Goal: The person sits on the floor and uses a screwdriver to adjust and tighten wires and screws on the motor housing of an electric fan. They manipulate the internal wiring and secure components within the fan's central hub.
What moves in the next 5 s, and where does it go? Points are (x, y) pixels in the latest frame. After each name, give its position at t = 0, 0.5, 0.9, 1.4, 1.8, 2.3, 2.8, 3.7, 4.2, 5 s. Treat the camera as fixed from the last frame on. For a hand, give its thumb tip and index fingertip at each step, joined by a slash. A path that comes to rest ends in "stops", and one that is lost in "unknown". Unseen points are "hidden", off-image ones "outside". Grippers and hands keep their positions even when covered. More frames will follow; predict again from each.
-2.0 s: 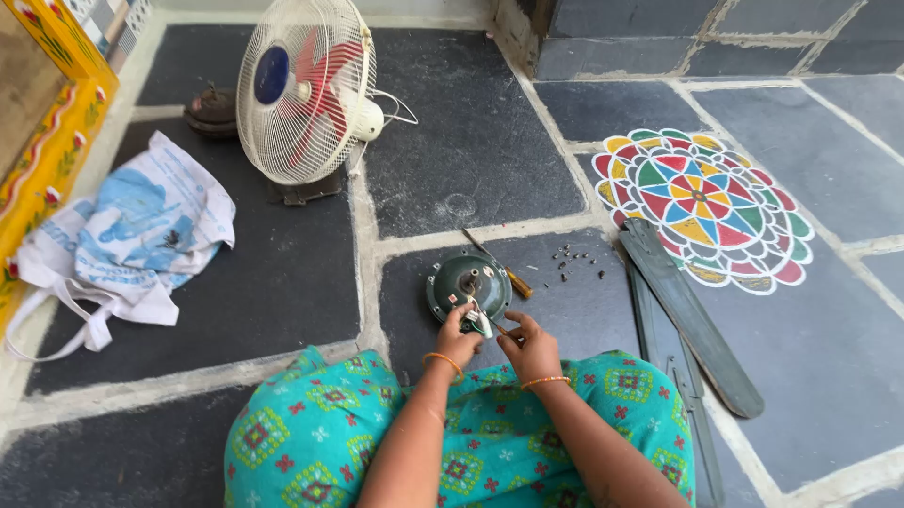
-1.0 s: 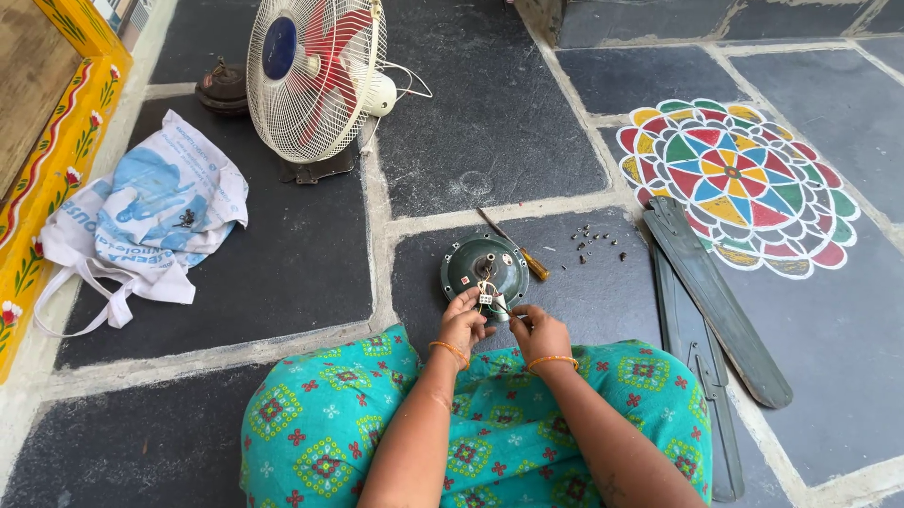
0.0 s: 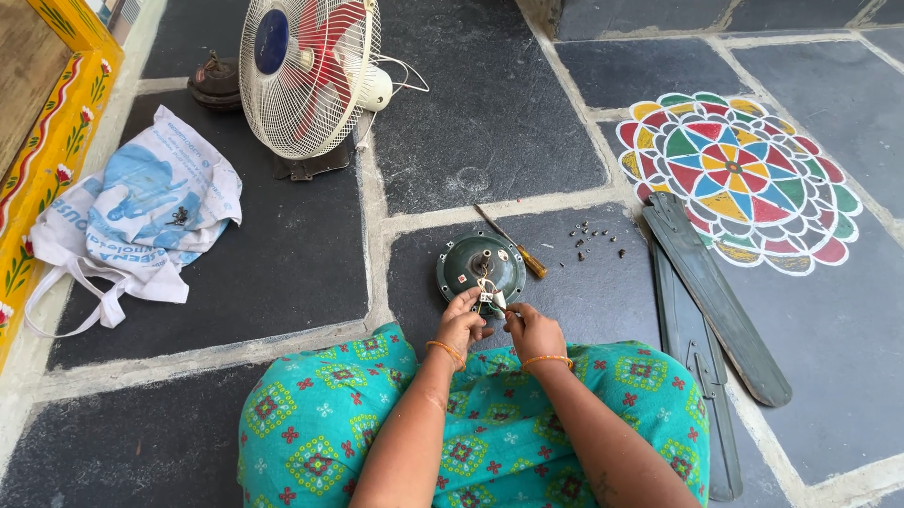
small amber-handled screwdriver: (514, 313) (511, 309) (509, 310) (503, 298) (512, 283) (516, 269) (515, 274) (506, 273) stops
left hand: (480, 320)/(480, 291) (482, 321)/(482, 292) (482, 322)/(483, 292) (481, 318)/(477, 290) (481, 305)/(477, 286) stops
right hand: (509, 313)/(509, 310) (511, 309)/(510, 308) (510, 309)/(510, 309) (503, 299)/(504, 296) (499, 290)/(509, 283) (505, 272)/(507, 267) (505, 278)/(506, 272) (501, 276)/(503, 271) (500, 275)/(504, 265) (503, 276)/(503, 263)

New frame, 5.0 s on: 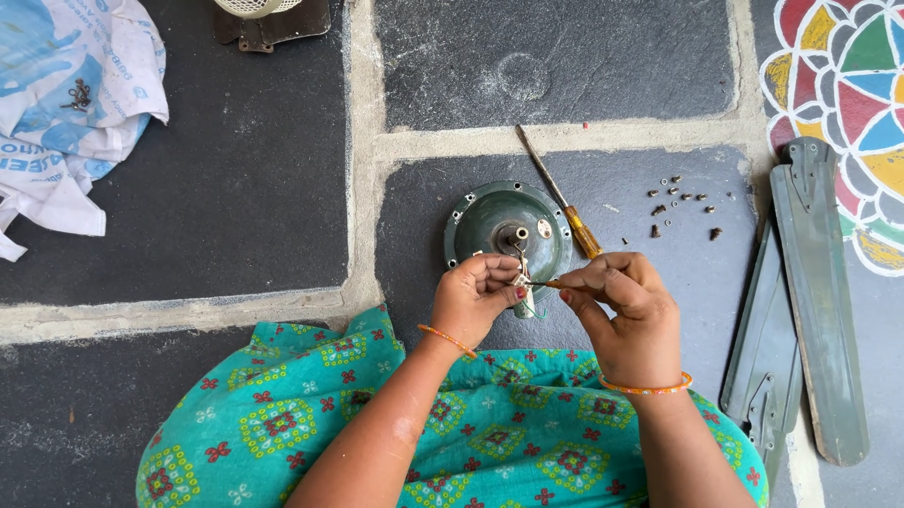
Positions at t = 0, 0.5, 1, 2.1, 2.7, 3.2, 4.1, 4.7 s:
right hand: (565, 296)/(570, 279) (559, 291)/(566, 263) (581, 289)/(592, 272) (572, 295)/(584, 281) (582, 290)/(588, 275) (577, 286)/(595, 271) (564, 291)/(572, 269) (553, 298)/(562, 272)

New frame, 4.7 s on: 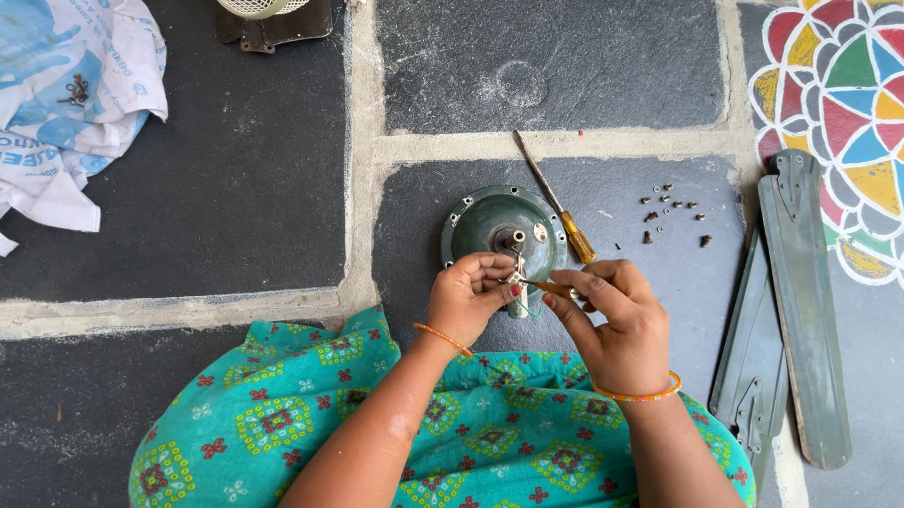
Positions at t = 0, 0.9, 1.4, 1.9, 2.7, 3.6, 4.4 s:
right hand: (549, 300)/(558, 274) (555, 298)/(553, 285) (561, 302)/(569, 293) (561, 300)/(580, 291) (561, 303)/(571, 289) (576, 291)/(589, 266) (571, 293)/(578, 271)

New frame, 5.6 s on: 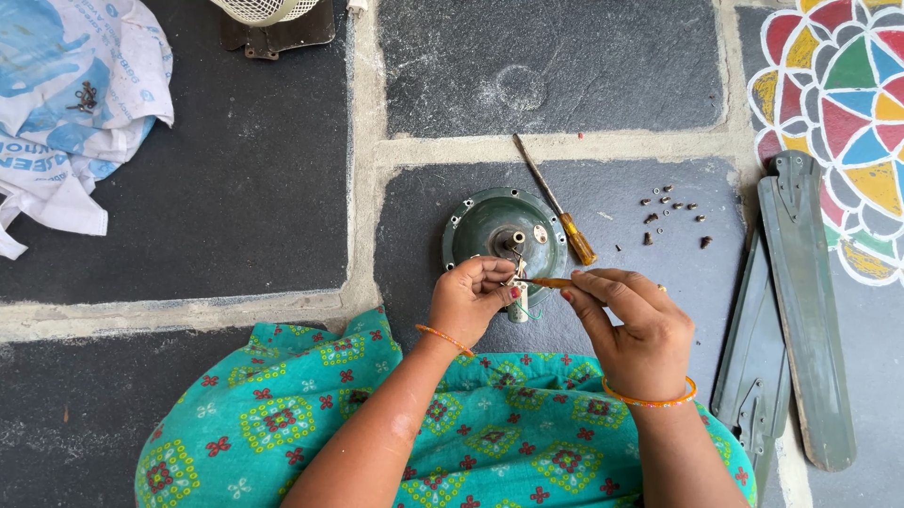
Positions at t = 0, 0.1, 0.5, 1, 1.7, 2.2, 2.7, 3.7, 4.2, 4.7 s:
small amber-handled screwdriver: (558, 282) (558, 281) (553, 283) (666, 271) hidden hidden hidden hidden hidden hidden
grey cylindrical fan capacitor: (517, 308) (518, 307) (517, 307) (500, 295) (507, 306) (513, 306) (525, 298) (553, 264) (552, 260) (541, 269)
white terminal block with wires: (514, 282) (514, 282) (514, 283) (482, 260) (496, 274) (497, 278) (497, 272) (504, 289) (501, 288) (495, 283)
left hand: (517, 289)/(511, 266) (516, 290)/(511, 267) (517, 291)/(512, 267) (473, 258)/(476, 238) (495, 267)/(490, 263) (491, 258)/(497, 273) (503, 272)/(501, 266) (492, 263)/(518, 277) (492, 262)/(513, 282) (489, 256)/(497, 287)
right hand: (569, 290)/(578, 276) (574, 286)/(577, 269) (569, 296)/(559, 282) (723, 238)/(707, 226) (545, 282)/(558, 263) (506, 313)/(530, 296) (523, 308)/(544, 298) (540, 284)/(553, 235) (540, 280)/(548, 238) (526, 294)/(535, 255)

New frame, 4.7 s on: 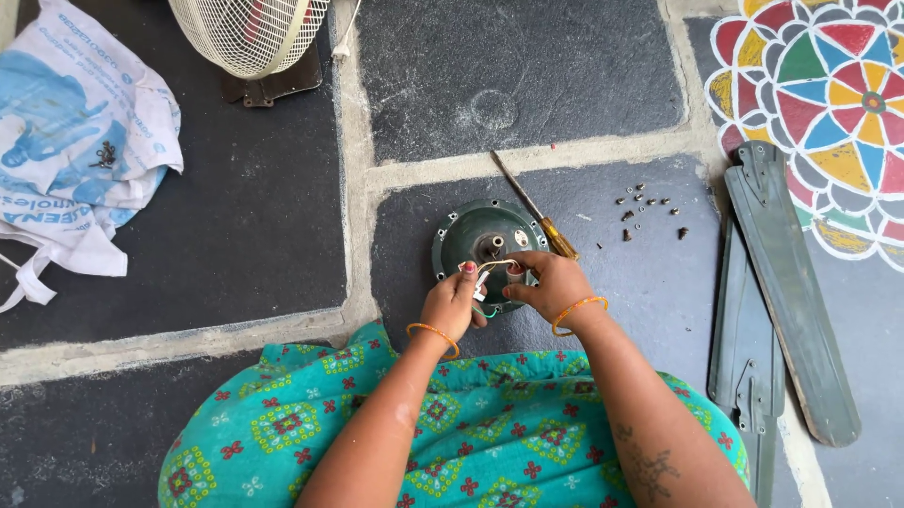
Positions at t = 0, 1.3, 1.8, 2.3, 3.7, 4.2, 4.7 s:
grey cylindrical fan capacitor: (518, 272) (523, 274) (520, 225) (513, 233) (508, 263) (497, 267) (476, 270)
left hand: (469, 264)/(483, 294) (465, 261)/(464, 247) (484, 275)/(472, 238) (488, 274)/(475, 244) (486, 276)/(486, 246) (483, 276)/(487, 250) (491, 279)/(481, 245)
right hand: (507, 296)/(512, 260) (507, 296)/(517, 267) (527, 265)/(523, 228) (516, 248)/(516, 236) (515, 281)/(508, 254) (504, 290)/(509, 258) (492, 290)/(496, 266)

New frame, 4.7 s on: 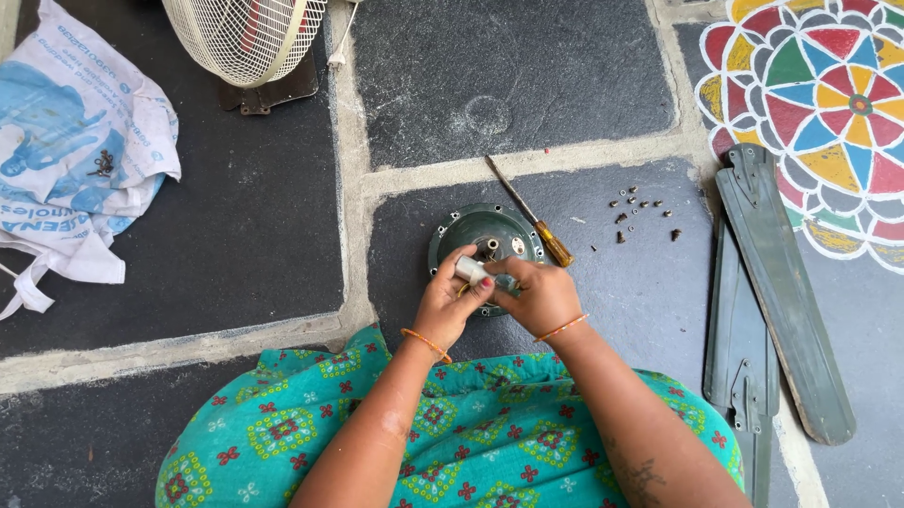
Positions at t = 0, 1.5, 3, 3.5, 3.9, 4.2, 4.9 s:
grey cylindrical fan capacitor: (473, 272) (480, 279) (466, 266) (477, 259) (482, 244) (480, 250) (483, 254)
white terminal block with wires: hidden hidden (480, 287) (498, 280) (510, 257) stops
left hand: (487, 281)/(478, 248) (488, 286)/(481, 265) (457, 271)/(457, 250) (480, 277)/(469, 253) (493, 261)/(475, 247) (493, 260)/(472, 255) (488, 264)/(470, 248)
right hand: (489, 292)/(492, 268) (495, 297)/(492, 271) (508, 287)/(505, 273) (511, 267)/(519, 254) (513, 270)/(522, 254) (511, 272)/(520, 255) (507, 273)/(517, 260)

